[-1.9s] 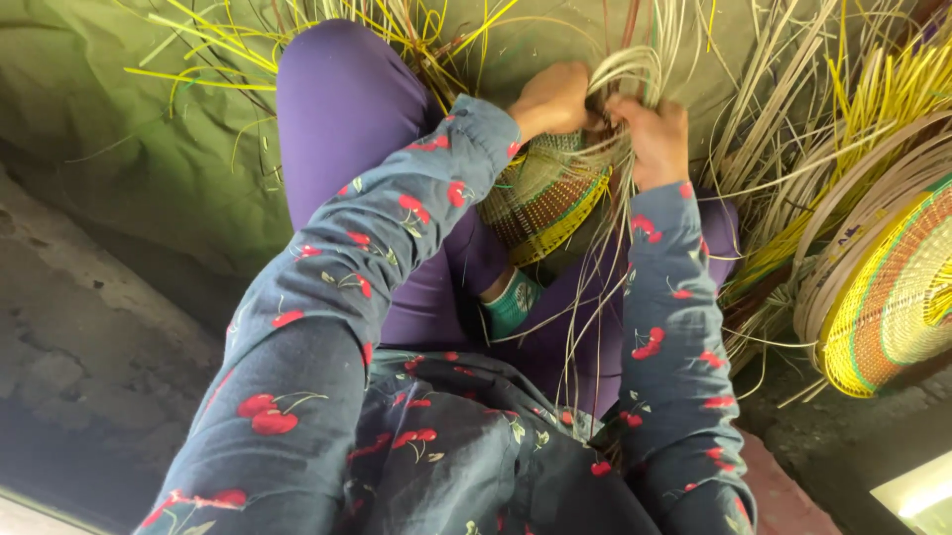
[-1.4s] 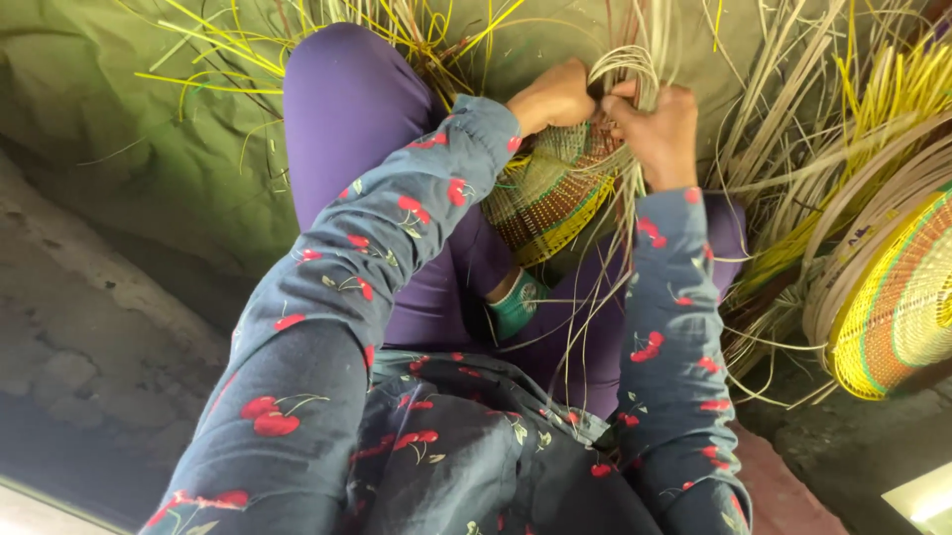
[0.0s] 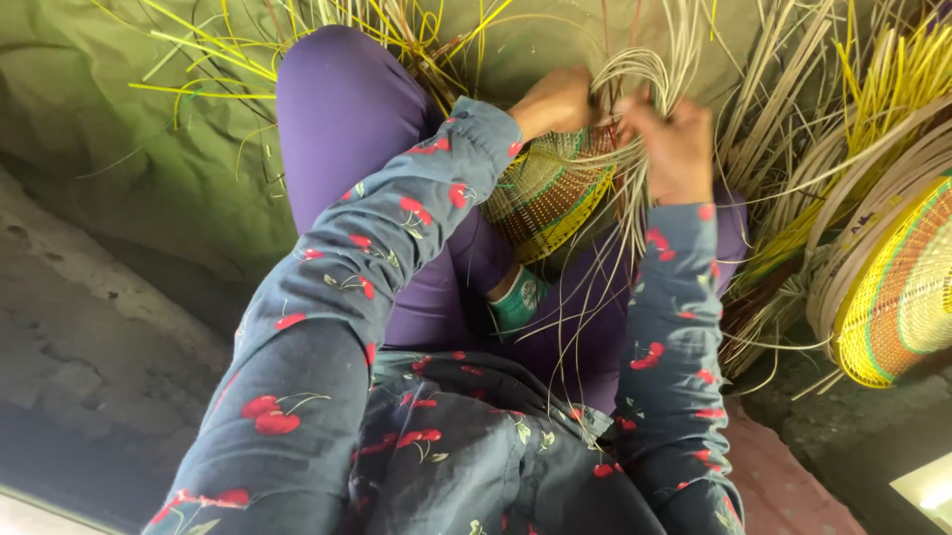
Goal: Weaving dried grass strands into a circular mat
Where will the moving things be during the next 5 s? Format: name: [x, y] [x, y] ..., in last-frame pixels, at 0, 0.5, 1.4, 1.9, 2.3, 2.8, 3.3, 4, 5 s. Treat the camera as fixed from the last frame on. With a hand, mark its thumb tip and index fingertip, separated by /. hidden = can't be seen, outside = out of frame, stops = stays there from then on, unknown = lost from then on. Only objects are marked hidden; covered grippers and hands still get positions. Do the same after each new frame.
partly woven grass mat with loose strands: [555, 189] [552, 192] [557, 199] [561, 197] [559, 196] [567, 196] [566, 193] [570, 186] [574, 188]
left hand: [610, 125]/[585, 103] [613, 128]/[594, 100] [602, 115]/[584, 95] [614, 117]/[596, 110] [609, 113]/[588, 103] [616, 106]/[594, 107] [615, 116]/[616, 113] [613, 102]/[599, 107] [619, 101]/[624, 89]
right hand: [617, 107]/[630, 127] [618, 106]/[621, 101] [609, 144]/[627, 137] [613, 132]/[623, 143] [640, 85]/[651, 99] [617, 136]/[637, 147] [617, 143]/[650, 155] [636, 101]/[643, 108] [633, 117]/[632, 118]

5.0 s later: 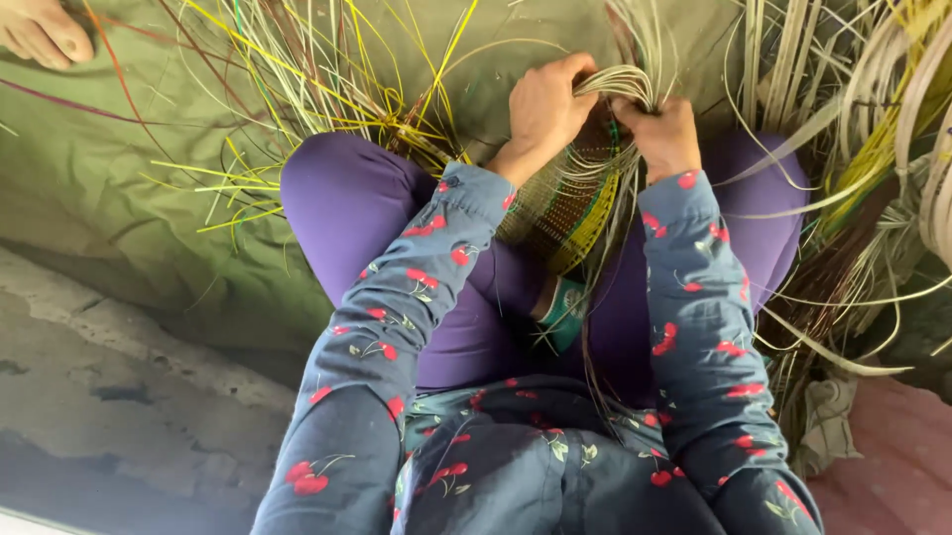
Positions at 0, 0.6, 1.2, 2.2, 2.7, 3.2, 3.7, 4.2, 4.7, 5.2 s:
partly woven grass mat with loose strands: [573, 193] [568, 198] [566, 198] [564, 210] [585, 244] [568, 217] [572, 219] [571, 198] [561, 204] [555, 200]
left hand: [592, 93]/[592, 79] [587, 83]/[585, 72] [595, 85]/[586, 68] [581, 15]/outside [636, 41]/[648, 18] outside/[342, 20] [506, 116]/[501, 123] [552, 103]/[567, 101] [546, 139]/[506, 125] [522, 162]/[499, 152]
right hand: [615, 101]/[615, 102] [603, 97]/[605, 100] [608, 98]/[610, 96] [675, 95]/[733, 41] [765, 161]/[795, 106] [829, 301]/[757, 326] [687, 162]/[686, 128] [643, 98]/[639, 87] [502, 92]/[529, 84] outside

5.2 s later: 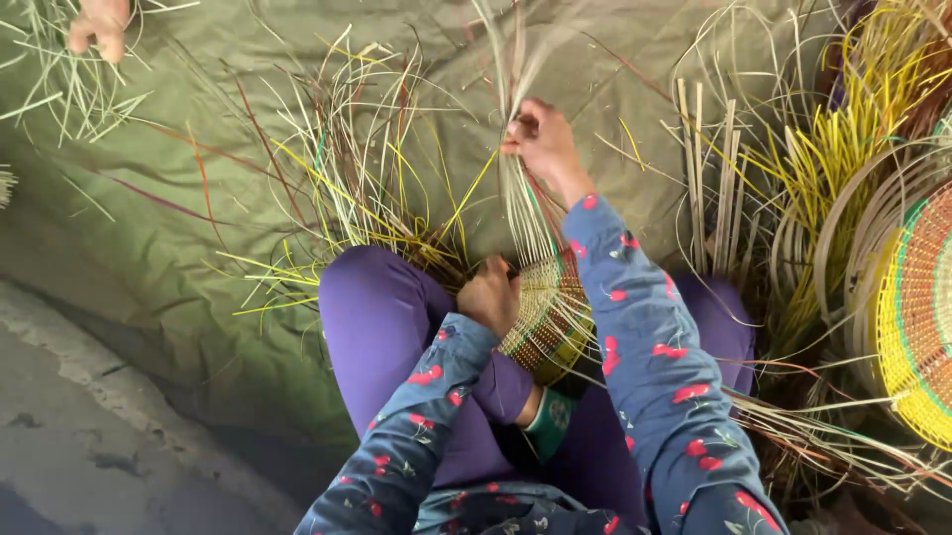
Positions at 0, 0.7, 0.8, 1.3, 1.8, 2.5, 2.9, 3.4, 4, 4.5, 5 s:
partly woven grass mat with loose strands: [546, 315] [554, 315] [554, 315] [553, 303] [553, 313] [570, 314] stops
left hand: [520, 282]/[502, 272] [513, 281]/[513, 281] [508, 287]/[512, 287] [505, 278]/[505, 272] [495, 283]/[504, 287] [577, 263]/[590, 245] [557, 272]/[591, 244] [558, 267]/[583, 235] [568, 259]/[589, 239] [599, 260]/[612, 237] [581, 247]/[589, 251]
right hand: [511, 123]/[511, 117] [579, 242]/[584, 230] [581, 241]/[585, 230] [598, 248]/[587, 234] [589, 260]/[586, 242] [602, 233]/[594, 228] [591, 234]/[585, 232] [586, 226]/[574, 231] [647, 211]/[642, 214] unknown

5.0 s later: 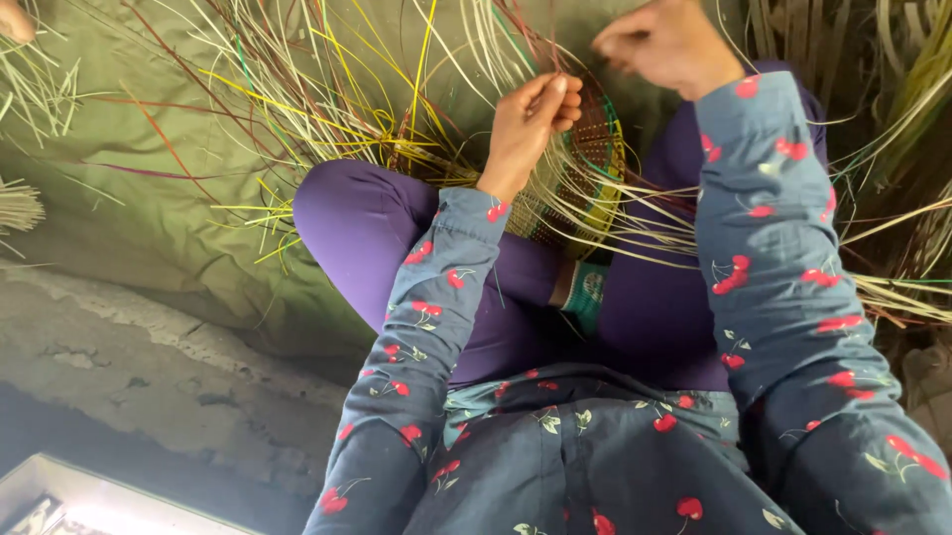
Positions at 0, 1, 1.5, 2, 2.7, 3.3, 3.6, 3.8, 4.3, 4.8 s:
partly woven grass mat with loose strands: [573, 175] [573, 170] [575, 175] [575, 175] [577, 174] [587, 158] [566, 201] [564, 205] [577, 166] [571, 182]
left hand: [562, 84]/[579, 86] [549, 83]/[556, 81] [574, 88]/[565, 71] [567, 74]/[583, 84] [532, 79]/[539, 74] [562, 94]/[567, 87] [612, 64]/[618, 43] [587, 70]/[595, 80] [528, 120]/[529, 130] [523, 98]/[528, 99]
right hand: [602, 51]/[592, 47] [574, 63]/[579, 58] unknown

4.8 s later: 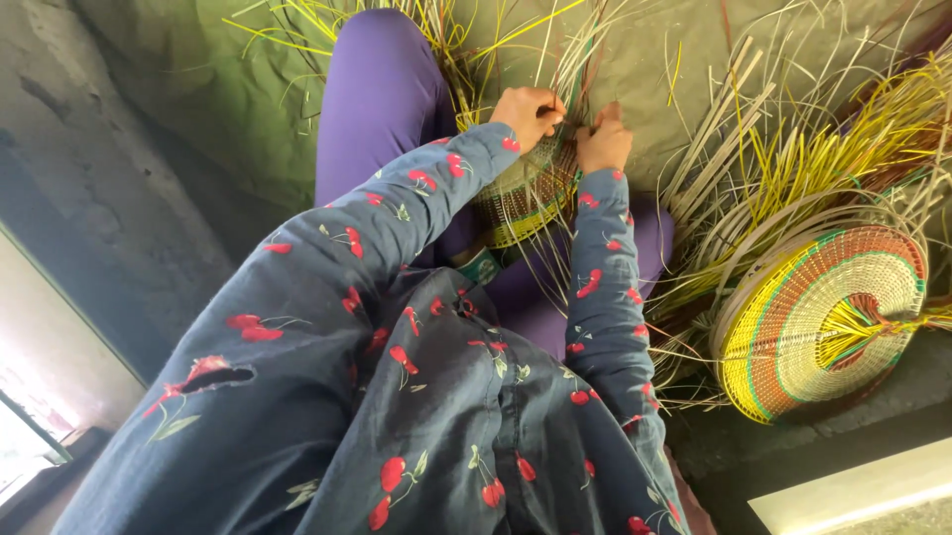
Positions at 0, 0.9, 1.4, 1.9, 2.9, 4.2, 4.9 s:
left hand: [558, 114]/[561, 117] [579, 143]/[594, 144] [514, 128]/[503, 127] [493, 146]/[498, 134] [512, 118]/[518, 117] [523, 119]/[515, 121] [528, 133]/[531, 131]
right hand: [587, 129]/[600, 121] [721, 113]/[743, 99] [595, 124]/[598, 123] [595, 115]/[600, 112] [536, 121]/[533, 117] [537, 132]/[529, 122] [533, 132]/[525, 125]

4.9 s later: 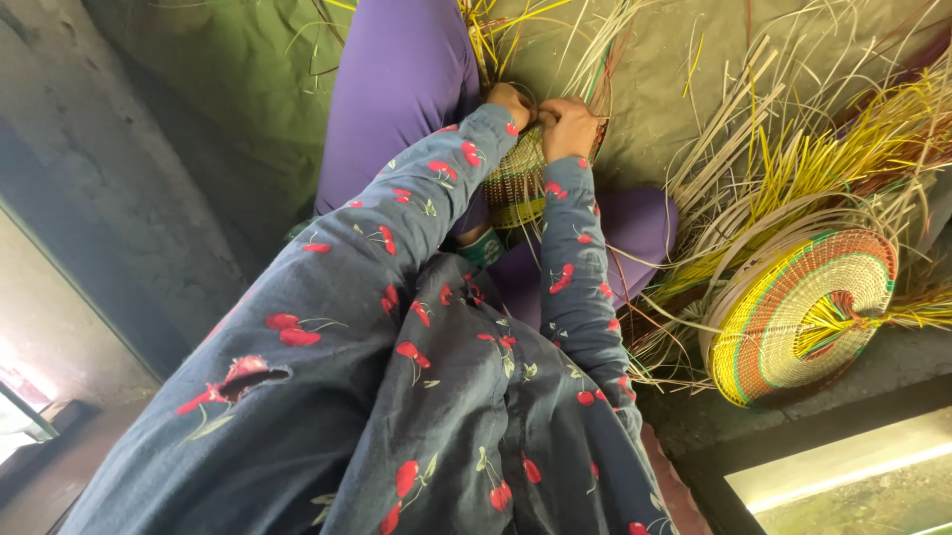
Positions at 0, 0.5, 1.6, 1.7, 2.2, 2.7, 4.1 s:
right hand: [543, 115]/[536, 107] [547, 131]/[538, 123] [537, 98]/[530, 102] [545, 113]/[539, 120] [548, 102]/[538, 98] [537, 68]/[529, 62] [526, 152]/[528, 148]

